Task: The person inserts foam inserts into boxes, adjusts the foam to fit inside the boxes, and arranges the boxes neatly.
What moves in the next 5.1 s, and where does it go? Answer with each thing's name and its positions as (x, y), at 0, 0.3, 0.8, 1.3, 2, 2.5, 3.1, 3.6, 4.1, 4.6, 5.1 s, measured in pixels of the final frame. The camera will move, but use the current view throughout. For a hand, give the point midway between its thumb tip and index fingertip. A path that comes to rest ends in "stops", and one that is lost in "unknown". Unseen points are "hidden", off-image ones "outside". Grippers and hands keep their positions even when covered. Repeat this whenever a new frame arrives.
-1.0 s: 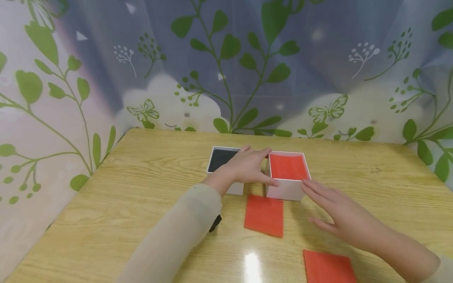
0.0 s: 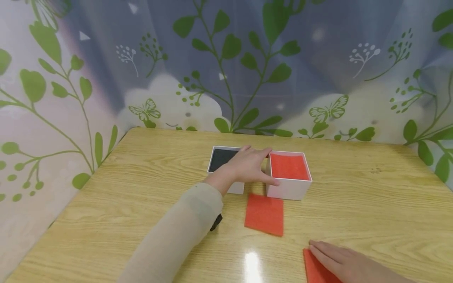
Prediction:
red foam square: (323, 270) (324, 264) (316, 242) (314, 239) (313, 225) (313, 218) (313, 211) (312, 205) (311, 202) (310, 201) (308, 195)
right hand: (310, 263) (309, 256) (299, 237) (298, 233) (298, 219) (298, 212) (298, 205) (298, 201) (299, 197) (299, 196) (296, 190)

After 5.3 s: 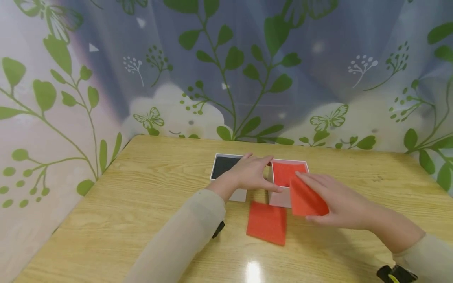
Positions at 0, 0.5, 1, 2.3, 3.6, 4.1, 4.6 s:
red foam square: (308, 197) (302, 183) (292, 173) (289, 172) (285, 172) (291, 169) (291, 169)
right hand: (297, 193) (292, 178) (283, 167) (279, 168) (272, 167) (278, 193) (277, 197)

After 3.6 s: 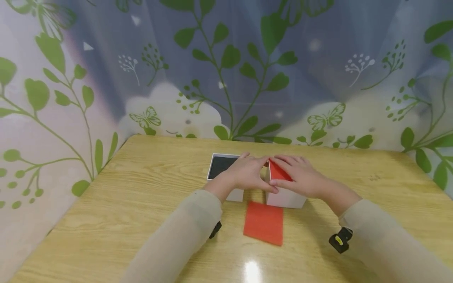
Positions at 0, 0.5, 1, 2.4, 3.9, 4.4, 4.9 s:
right hand: (269, 167) (275, 193) (274, 197) (296, 185) (268, 178) (276, 182) (284, 183)

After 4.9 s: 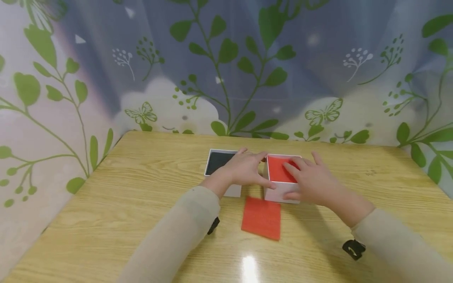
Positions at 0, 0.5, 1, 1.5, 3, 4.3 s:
right hand: (282, 179) (293, 180) (297, 184) (294, 187) (268, 178) (283, 188)

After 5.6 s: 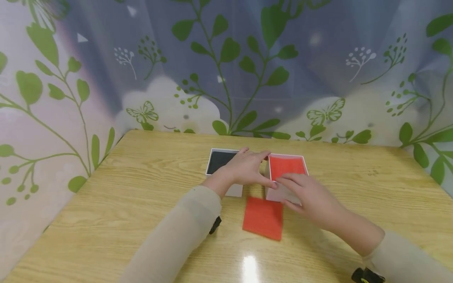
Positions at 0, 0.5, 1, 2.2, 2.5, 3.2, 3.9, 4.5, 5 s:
red foam square: (263, 219) (263, 219) (260, 219) (287, 213) (293, 199) (291, 177) (287, 169) stops
right hand: (277, 189) (272, 205) (254, 217) (278, 209) (285, 195) (283, 175) (278, 167) stops

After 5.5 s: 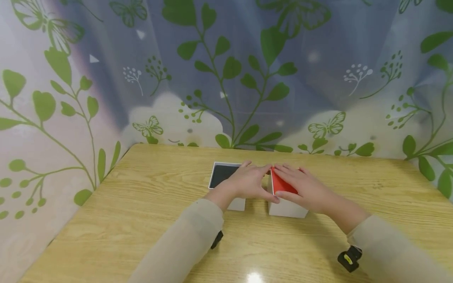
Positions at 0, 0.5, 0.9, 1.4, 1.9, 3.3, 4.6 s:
right hand: (273, 179) (270, 182) (271, 185) (280, 188) (283, 192) (272, 194) (295, 198)

